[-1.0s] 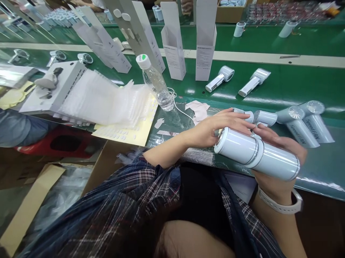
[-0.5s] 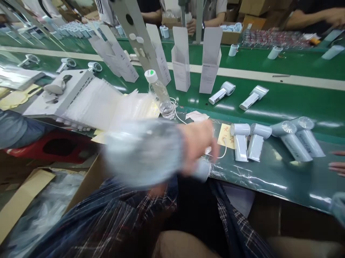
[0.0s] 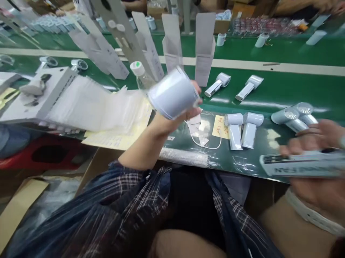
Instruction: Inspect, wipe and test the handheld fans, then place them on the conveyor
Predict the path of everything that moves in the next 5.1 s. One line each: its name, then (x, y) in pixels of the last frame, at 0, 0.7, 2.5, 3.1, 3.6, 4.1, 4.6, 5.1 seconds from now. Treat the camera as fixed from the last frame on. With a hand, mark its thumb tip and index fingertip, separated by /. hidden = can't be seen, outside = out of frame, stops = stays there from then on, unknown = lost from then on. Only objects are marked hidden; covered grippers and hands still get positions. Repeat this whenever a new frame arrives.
light blue handheld fan: (174, 97) (222, 126) (314, 132) (336, 128) (336, 128) hidden hidden hidden
light blue handheld fan: hidden (262, 151) (295, 148) (336, 138) hidden hidden hidden hidden
light blue handheld fan: (218, 85) (218, 85) (218, 85) (270, 69) (224, 100) (176, 111) (152, 114) (162, 114)
light blue handheld fan: (249, 87) (249, 87) (249, 87) (249, 87) (238, 111) (197, 106) (186, 104) (185, 106)
white charging cable: (198, 145) (198, 145) (198, 145) (198, 145) (198, 145) (193, 154) (168, 154) (163, 124)
left hand: (200, 113)/(196, 100) (226, 120)/(232, 113) (313, 143)/(315, 111) (244, 96)/(240, 80) (218, 96)/(233, 109) (173, 96)/(198, 104) (173, 94)/(194, 116) (159, 99)/(190, 116)

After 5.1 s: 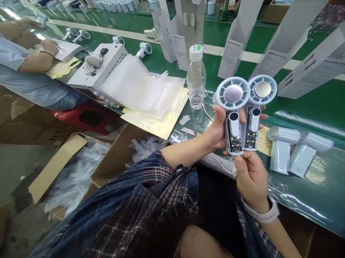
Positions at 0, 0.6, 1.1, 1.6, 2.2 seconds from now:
light blue handheld fan: (233, 111) (225, 116) (216, 104) (239, 128) (247, 130)
light blue handheld fan: (257, 108) (254, 104) (236, 98) (273, 114) (272, 116)
white charging cable: (211, 120) (215, 154) (217, 154) (209, 108) (209, 108)
left hand: (212, 91)/(240, 118) (198, 105)/(233, 127) (195, 94)/(233, 108) (236, 124)/(244, 137) (235, 148)/(244, 151)
right hand: (235, 155)/(231, 159) (244, 151)/(242, 160) (241, 152)/(239, 159) (260, 141)/(256, 144) (261, 143)/(259, 146)

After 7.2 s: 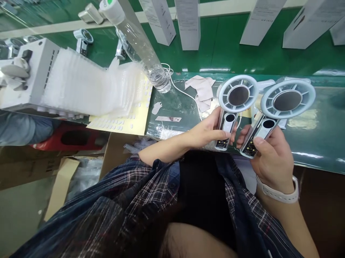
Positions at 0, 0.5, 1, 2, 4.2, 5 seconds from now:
light blue handheld fan: (233, 109) (221, 105) (216, 106) (214, 101) (188, 120) (176, 116)
light blue handheld fan: (275, 115) (259, 109) (252, 115) (261, 109) hidden hidden
small pale wiping cloth: (201, 90) (201, 90) (201, 90) (201, 90) (203, 100) hidden
left hand: (238, 138)/(230, 118) (225, 132)/(224, 119) (223, 119)/(218, 114) (222, 118)/(217, 104) (191, 115)/(197, 131) (154, 113)/(192, 132)
right hand: (251, 134)/(252, 126) (242, 128)/(238, 124) (240, 128)/(235, 124) (243, 130)/(240, 120) (181, 103)/(176, 96) unknown

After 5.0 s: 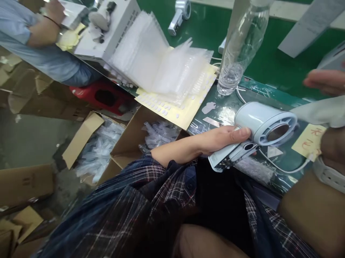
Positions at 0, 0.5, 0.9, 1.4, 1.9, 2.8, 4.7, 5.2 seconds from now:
light blue handheld fan: (256, 133) hidden hidden hidden hidden hidden hidden outside
light blue handheld fan: hidden (338, 109) hidden hidden hidden hidden hidden outside
left hand: (248, 126)/(256, 154) (274, 145)/(266, 146) outside outside outside (338, 189)/outside outside unknown

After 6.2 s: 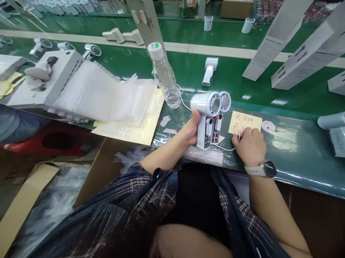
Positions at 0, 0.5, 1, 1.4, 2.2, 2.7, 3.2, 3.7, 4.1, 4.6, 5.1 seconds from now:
light blue handheld fan: (205, 116) (188, 109) (186, 110) (187, 121) (220, 119) (233, 129) (226, 132) (224, 127) (224, 127) stops
light blue handheld fan: (221, 113) (211, 99) (209, 102) (214, 105) (265, 130) (260, 129) (256, 131) (251, 133) (252, 133) (248, 135) (258, 135)
white charging cable: (224, 149) (193, 149) (204, 166) (179, 111) (192, 112) stops
left hand: (195, 106)/(214, 121) (181, 98)/(211, 114) (172, 93)/(206, 112) (182, 102)/(214, 119) (224, 136)/(221, 115) (229, 146)/(225, 126) (228, 146)/(222, 127) (227, 138)/(221, 125) (226, 140)/(222, 124) (219, 121)/(216, 123) (225, 135)/(224, 121)
right hand: (234, 132)/(237, 138) (209, 145)/(210, 150) (213, 147)/(210, 154) (221, 142)/(219, 151) (247, 143)/(247, 137) (245, 144)/(242, 137) (240, 147)/(240, 139) (242, 142)/(236, 140) (245, 143)/(238, 138) (260, 135)/(237, 134) (264, 140)/(246, 134)

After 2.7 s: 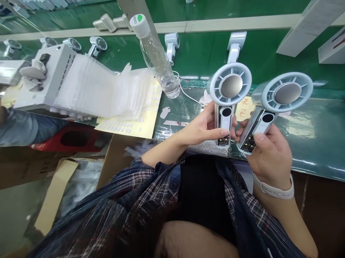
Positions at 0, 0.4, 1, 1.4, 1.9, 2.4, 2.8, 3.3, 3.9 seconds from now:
light blue handheld fan: (227, 102) (224, 104) (222, 106) (224, 106) (230, 109) (240, 105) (226, 108) (228, 110) (243, 113)
light blue handheld fan: (272, 109) (268, 111) (260, 116) (262, 117) (259, 120) (274, 118) (266, 118) (269, 119) (285, 128)
left hand: (232, 134)/(228, 112) (232, 134)/(225, 113) (230, 125)/(224, 111) (230, 127)/(225, 111) (221, 106)/(219, 110) (227, 121)/(227, 107) (228, 119)/(234, 115) (220, 117)/(229, 116) (233, 131)/(239, 115)
right hand: (252, 131)/(248, 123) (246, 135)/(246, 125) (249, 129)/(241, 127) (252, 129)/(244, 124) (271, 120)/(243, 121) (276, 124)/(253, 119) (250, 130)/(246, 120) (263, 129)/(249, 124) (296, 136)/(268, 126)

